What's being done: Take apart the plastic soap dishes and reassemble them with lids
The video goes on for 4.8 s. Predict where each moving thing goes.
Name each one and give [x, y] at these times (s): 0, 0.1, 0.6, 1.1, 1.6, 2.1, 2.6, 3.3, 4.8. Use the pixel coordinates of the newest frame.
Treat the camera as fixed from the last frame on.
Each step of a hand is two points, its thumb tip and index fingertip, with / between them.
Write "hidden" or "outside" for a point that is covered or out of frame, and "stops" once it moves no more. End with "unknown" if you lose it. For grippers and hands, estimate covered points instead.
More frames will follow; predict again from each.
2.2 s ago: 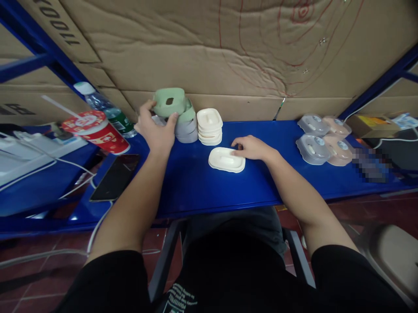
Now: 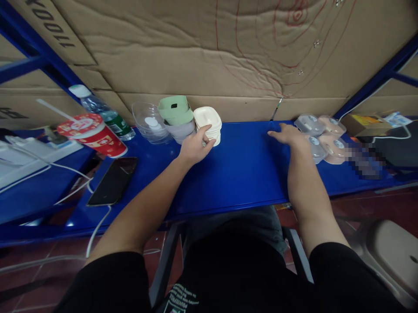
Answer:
clear plastic lid: [315, 146] [300, 142] [251, 141] [238, 147] [120, 82] [136, 101] [150, 118] stops
gray soap dish shell: [316, 151] [302, 147] [251, 145] [239, 153] [240, 151] [240, 151] [234, 151] [228, 153] [171, 101]
left hand: [212, 141]/[210, 126] [213, 143]/[213, 128] [214, 145]/[214, 131] [222, 150]/[225, 140] [129, 117]/[100, 95] unknown
right hand: [266, 132]/[274, 124] [253, 134]/[262, 122] [245, 153]/[242, 128] [232, 158]/[226, 142] [233, 133]/[233, 126] [232, 148]/[231, 134] [233, 165]/[224, 141] [232, 163]/[221, 143] [237, 155]/[237, 154]

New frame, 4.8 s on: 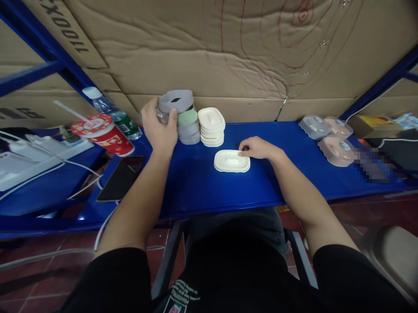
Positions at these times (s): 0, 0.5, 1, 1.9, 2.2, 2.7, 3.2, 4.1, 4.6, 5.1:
cream soap dish tray: [232, 161] [231, 141] [223, 124] [211, 116] stops
clear plastic lid: [315, 124] [315, 124] [315, 124] [319, 125] [310, 122] [280, 129] [241, 141] [155, 99] [138, 104] [152, 117]
gray soap dish shell: [315, 129] [315, 129] [315, 129] [321, 129] [310, 125] [279, 134] [241, 145] stops
left hand: [176, 110]/[156, 98] [187, 118]/[151, 92] [226, 144]/[224, 129] [212, 137]/[203, 117] [212, 138]/[203, 116] [217, 144]/[215, 125] [218, 146]/[218, 131] [138, 107]/[142, 99] [142, 98]/[148, 107] [120, 114]/[128, 112]
right hand: [240, 155]/[240, 154] [240, 139]/[243, 141] [236, 126]/[233, 130] [291, 119]/[300, 113] [293, 130]/[308, 124] [271, 135]/[277, 124] [242, 152]/[236, 141] [242, 133]/[238, 125] [239, 136]/[237, 133] [238, 139]/[236, 134]

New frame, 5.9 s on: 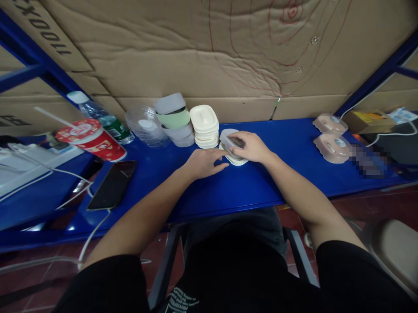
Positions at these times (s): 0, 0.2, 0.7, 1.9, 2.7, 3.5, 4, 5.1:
gray soap dish shell: [232, 143] [232, 131] [224, 131] [204, 113] [179, 77] [160, 95] stops
cream soap dish tray: [235, 159] [235, 159] [235, 159] [235, 159] [235, 159] [235, 159] [233, 151] [200, 113]
left hand: [225, 162]/[226, 154] [218, 151]/[219, 138] [214, 141]/[207, 138] [217, 146]/[214, 134] [211, 142]/[209, 132] [201, 134]/[198, 127] [192, 132]/[192, 129] [217, 156]/[219, 148]
right hand: [230, 149]/[227, 139] [236, 135]/[234, 133] [254, 127]/[234, 113] [214, 125]/[216, 121] [185, 92]/[191, 87] [189, 102]/[189, 80] [234, 170]/[230, 151] [194, 122]/[199, 121]

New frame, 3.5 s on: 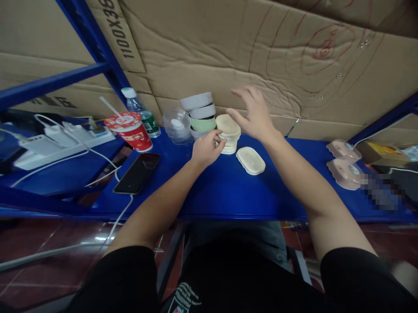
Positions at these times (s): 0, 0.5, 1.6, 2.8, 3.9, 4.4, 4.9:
cream soap dish tray: [251, 161] [250, 160] [227, 122] stops
clear plastic lid: [346, 170] [346, 170] [346, 170] [266, 157] [175, 98] hidden hidden
pink soap dish shell: [345, 175] [345, 175] [345, 175] [263, 161] [252, 165] [249, 164] [247, 161]
left hand: [223, 140]/[221, 133] [217, 137]/[217, 134] [234, 163]/[236, 156] [234, 164]/[235, 155] [172, 116]/[172, 111] unknown
right hand: [226, 112]/[227, 93] [248, 178]/[245, 160] [219, 128]/[223, 128] [255, 168]/[255, 151] [263, 153]/[257, 135] [245, 173]/[242, 152] [247, 178]/[241, 156]

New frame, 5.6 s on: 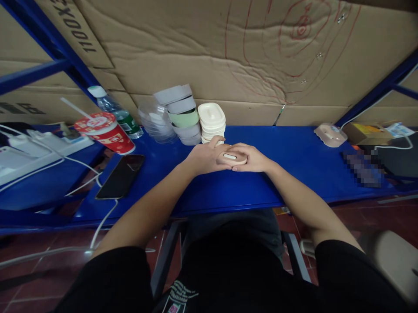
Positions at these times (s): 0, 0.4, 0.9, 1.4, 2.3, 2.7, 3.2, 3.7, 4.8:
pink soap dish shell: [231, 157] [230, 156] [225, 140] [200, 154] [181, 154] [168, 153] stops
cream soap dish tray: hidden [230, 167] [230, 167] [229, 165] [226, 159] [224, 160] [221, 159] stops
clear plastic lid: [330, 132] [330, 132] [330, 132] [330, 132] [330, 132] [330, 132] [330, 132] [330, 132] [278, 137]
pink soap dish shell: [330, 136] [330, 136] [330, 136] [330, 136] [330, 136] [330, 136] [330, 136] [330, 136] [278, 141]
left hand: [230, 167]/[229, 147] [226, 168]/[227, 145] [211, 141]/[211, 134] [187, 148]/[184, 152] [213, 155]/[212, 152] [205, 160]/[212, 148] [206, 161]/[211, 155] [206, 167]/[204, 160] [216, 160]/[213, 151]
right hand: [231, 171]/[224, 153] [232, 165]/[227, 147] [237, 154]/[235, 131] [238, 174]/[235, 163] [236, 174]/[238, 171] [235, 175]/[234, 172] [242, 162]/[232, 160] [275, 133]/[282, 118] [275, 144]/[277, 132]

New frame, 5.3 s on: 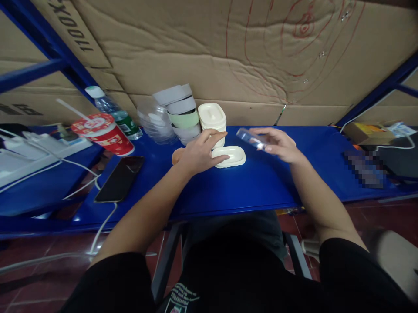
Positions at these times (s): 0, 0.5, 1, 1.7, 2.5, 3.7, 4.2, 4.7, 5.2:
clear plastic lid: [252, 139] [172, 103] [129, 96] [154, 112] stops
pink soap dish shell: [285, 141] [285, 141] [285, 141] [278, 141] [243, 153] [219, 144] [189, 154] stops
cream soap dish tray: hidden hidden hidden hidden hidden [246, 171] [246, 171] [231, 152] [231, 155]
left hand: [226, 156]/[224, 135] [168, 117]/[169, 102] [165, 96]/[157, 92] [120, 112]/[114, 101] [232, 162]/[225, 134] [201, 132]/[204, 132] [172, 146]/[167, 153] [177, 154]/[179, 152] [181, 146]/[178, 154]
right hand: [261, 149]/[251, 134] [255, 144]/[246, 133] [248, 148]/[245, 139] [263, 140]/[272, 124] [247, 171]/[239, 139] [249, 154]/[245, 136] [250, 164]/[250, 164] [237, 144]/[238, 146] [237, 147]/[235, 149]

